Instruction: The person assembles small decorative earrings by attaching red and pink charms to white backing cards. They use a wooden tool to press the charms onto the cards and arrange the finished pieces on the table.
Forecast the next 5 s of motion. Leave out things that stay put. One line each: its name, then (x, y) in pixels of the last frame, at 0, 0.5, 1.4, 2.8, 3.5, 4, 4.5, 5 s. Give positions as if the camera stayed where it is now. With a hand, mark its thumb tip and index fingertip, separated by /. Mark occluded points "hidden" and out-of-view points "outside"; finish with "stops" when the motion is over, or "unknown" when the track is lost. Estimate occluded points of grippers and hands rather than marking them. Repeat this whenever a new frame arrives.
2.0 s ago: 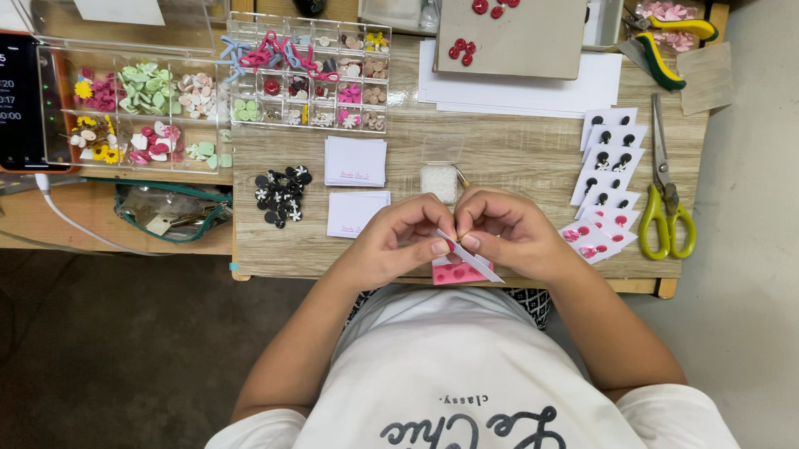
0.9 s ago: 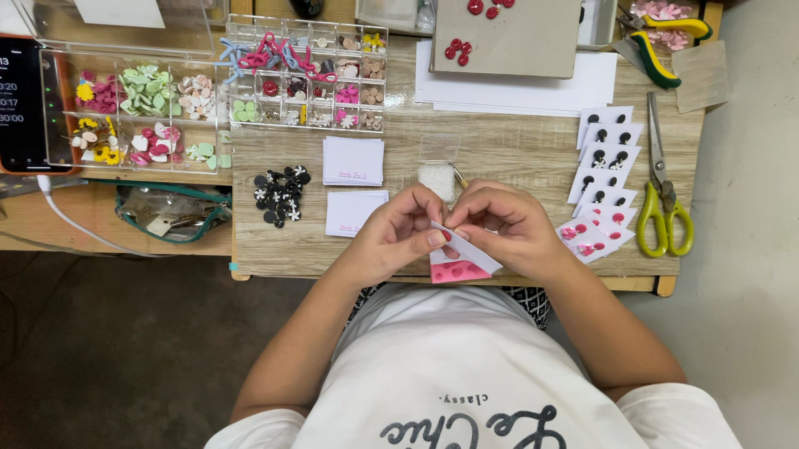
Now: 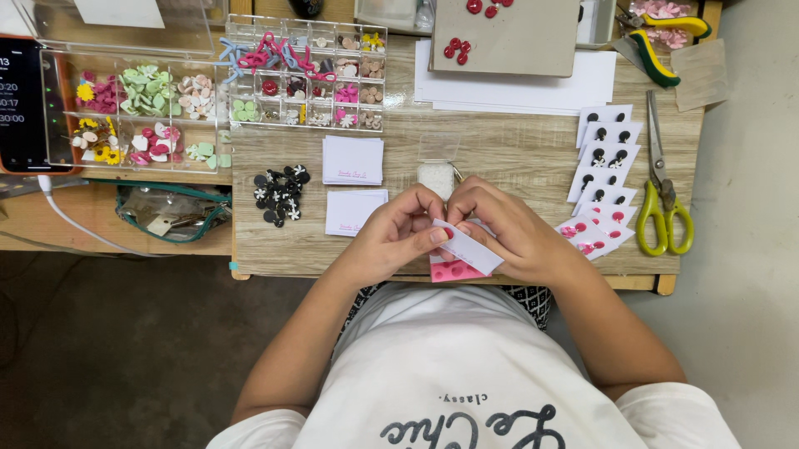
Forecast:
white earring backing card: (469, 247) (472, 243) (457, 207) (471, 170) (440, 122) (432, 119) (447, 140) (458, 173)
red round earring: hidden hidden hidden hidden outside outside (522, 115) (496, 178)
left hand: (445, 235)/(442, 226) (446, 235)/(443, 224) (445, 201)/(440, 176) (459, 155)/(471, 140) (420, 107)/(437, 88) (414, 108)/(431, 88) (419, 122)/(444, 105) (443, 168)/(461, 143)
right hand: (457, 223)/(454, 223) (479, 212)/(454, 215) (483, 202)/(470, 181) (531, 144)/(525, 132) (515, 28)/(506, 7) (496, 19)/(496, 10) (531, 112)/(527, 82) (496, 189)/(499, 176)

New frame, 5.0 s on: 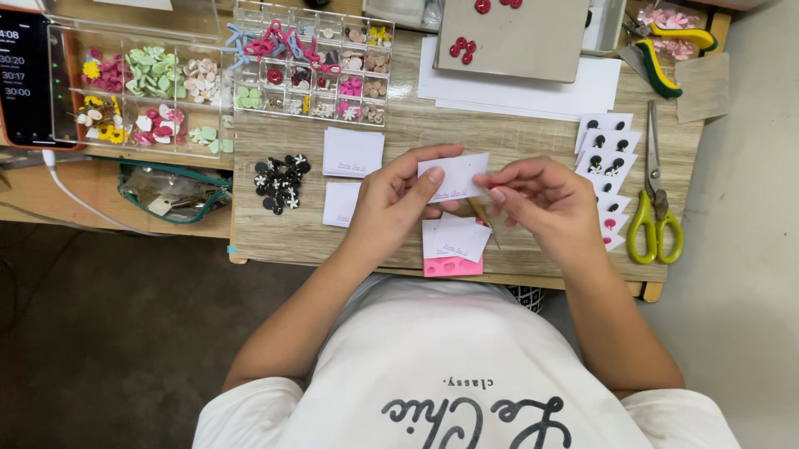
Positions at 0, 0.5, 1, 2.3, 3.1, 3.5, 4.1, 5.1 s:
white earring backing card: (454, 177) (464, 200) (465, 207) (411, 192) (370, 213) (373, 205) (374, 205) (408, 222)
red round earring: (492, 183) (481, 203) (484, 199) (425, 183) (381, 199) (386, 195) (388, 200) (422, 216)
left hand: (440, 172)/(460, 148) (456, 199)/(472, 177) (450, 194)/(473, 175) (383, 177)/(410, 163) (345, 181)/(372, 188) (338, 171)/(378, 179) (387, 205)/(379, 185) (424, 221)/(415, 208)
right hand: (491, 194)/(495, 181) (487, 205)/(491, 194) (509, 191)/(517, 176) (467, 191)/(467, 185) (439, 184)/(439, 178) (433, 182)/(437, 177) (434, 181)/(440, 176) (435, 190)/(439, 183)

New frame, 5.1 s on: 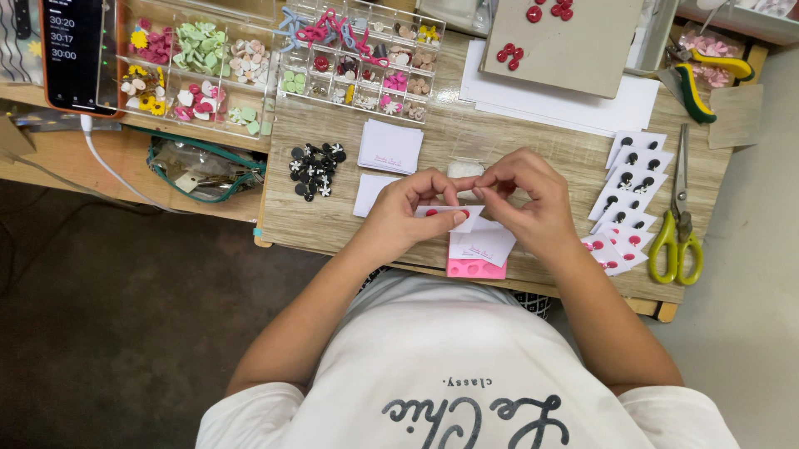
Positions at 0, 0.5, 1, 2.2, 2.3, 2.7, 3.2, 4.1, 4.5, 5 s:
white earring backing card: (448, 218) (452, 217) (447, 208) (447, 210) (448, 207) (449, 205) (460, 226) stops
red round earring: (464, 213) (468, 212) (465, 202) (470, 200) (469, 198) (469, 206) (479, 234) stops
left hand: (465, 218)/(457, 205) (471, 216)/(462, 203) (466, 209)/(454, 191) (470, 210)/(461, 195) (467, 207)/(461, 193) (464, 210)/(461, 198) (478, 238)/(476, 224) (476, 234)/(476, 223) (477, 234)/(475, 220) (475, 228)/(470, 216)
right hand: (475, 189)/(481, 183) (478, 187)/(486, 185) (479, 195)/(484, 191) (478, 192)/(484, 193) (480, 192)/(485, 193) (506, 202)/(509, 198) (488, 221)/(483, 217) stops

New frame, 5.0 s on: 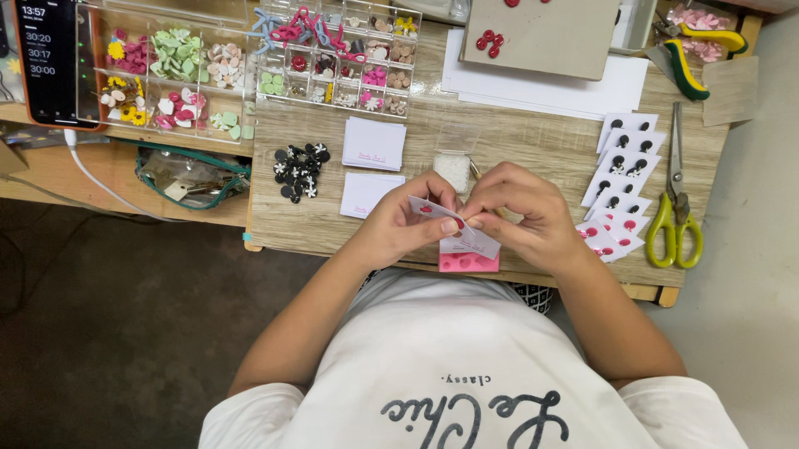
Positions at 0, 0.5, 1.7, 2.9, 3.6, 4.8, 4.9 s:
white earring backing card: (443, 217) (507, 201) (574, 144) (579, 138) stops
red round earring: (459, 224) (525, 204) (592, 142) (597, 135) stops
blank white backing card: (477, 242) (477, 242) (477, 242) (477, 242) (482, 235) (478, 226) (478, 226)
left hand: (458, 222)/(453, 209) (528, 204)/(518, 190) (559, 144)/(583, 116) (561, 147)/(567, 130) (511, 201)/(509, 197) (487, 273)/(477, 253) (486, 270)/(477, 252)
right hand: (468, 216)/(465, 212) (548, 209)/(548, 194) (621, 143)/(621, 136) (625, 142)/(627, 136) (526, 214)/(528, 206) (473, 277)/(481, 239) (473, 277)/(481, 238)

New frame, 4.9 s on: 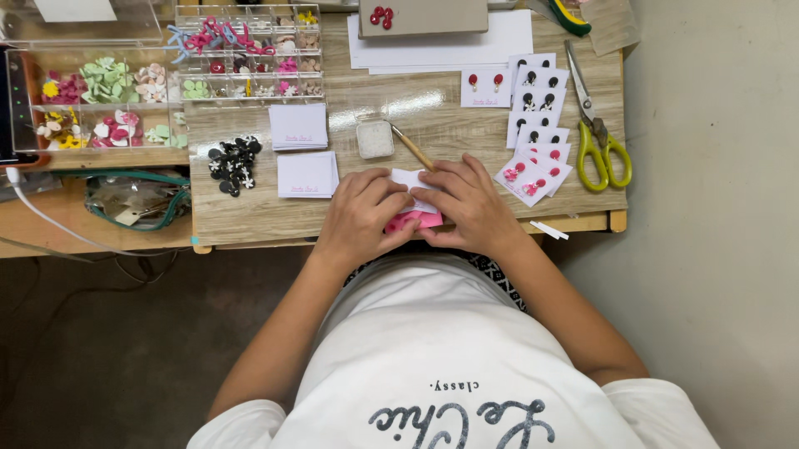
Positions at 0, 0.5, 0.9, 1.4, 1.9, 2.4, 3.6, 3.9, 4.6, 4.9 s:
left hand: (419, 218)/(408, 203) (416, 211)/(407, 201) (416, 210)/(408, 201) (416, 205)/(410, 199) (415, 204)/(409, 195) (406, 208)/(399, 196) (258, 114)/(255, 104) (209, 85)/(210, 77) (199, 62)/(191, 46) (211, 63)/(197, 35)
right hand: (414, 233)/(413, 194) (413, 233)/(412, 194) (419, 213)/(416, 179) (421, 208)/(417, 187) (419, 208)/(416, 186) (417, 209)/(413, 188) (282, 102)/(279, 87) (250, 74)/(244, 60) (246, 46)/(247, 43) (214, 55)/(203, 8)

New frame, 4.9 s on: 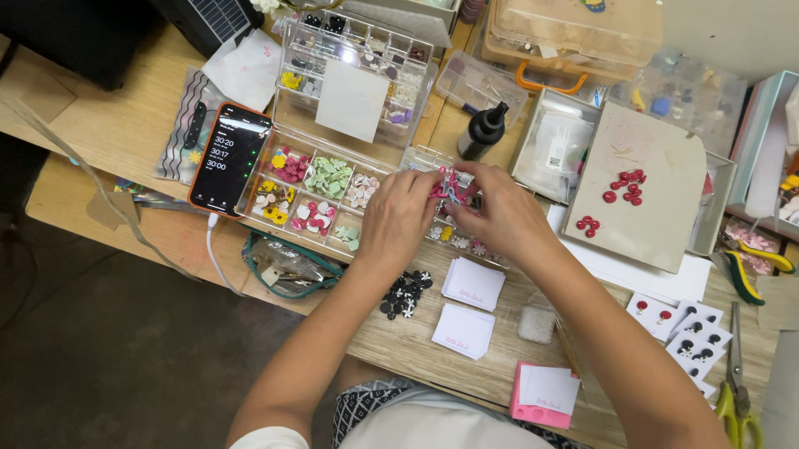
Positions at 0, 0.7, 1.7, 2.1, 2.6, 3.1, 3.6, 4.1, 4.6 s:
bunch of pink and blue bows: (451, 187) (452, 183) (564, 259) (619, 321) (618, 331) hidden hidden hidden hidden
pink bow: hidden hidden (468, 216) (468, 216) (468, 216) (468, 216) (459, 211) (454, 212) (527, 280)
left hand: (434, 202)/(439, 183) (439, 201)/(446, 187) (560, 280)/(571, 275) (610, 338)/(620, 333) (601, 343)/(615, 338) (482, 255)/(490, 246) (456, 237)/(459, 231) (446, 244)/(450, 235) (513, 296)/(515, 277)
right hand: (453, 211)/(457, 167) (447, 202)/(451, 175) (560, 273)/(572, 249) (612, 338)/(625, 319) (622, 335)/(629, 316) (511, 259)/(513, 243) (476, 229)/(473, 220) (469, 219)/(466, 215) (535, 283)/(538, 257)

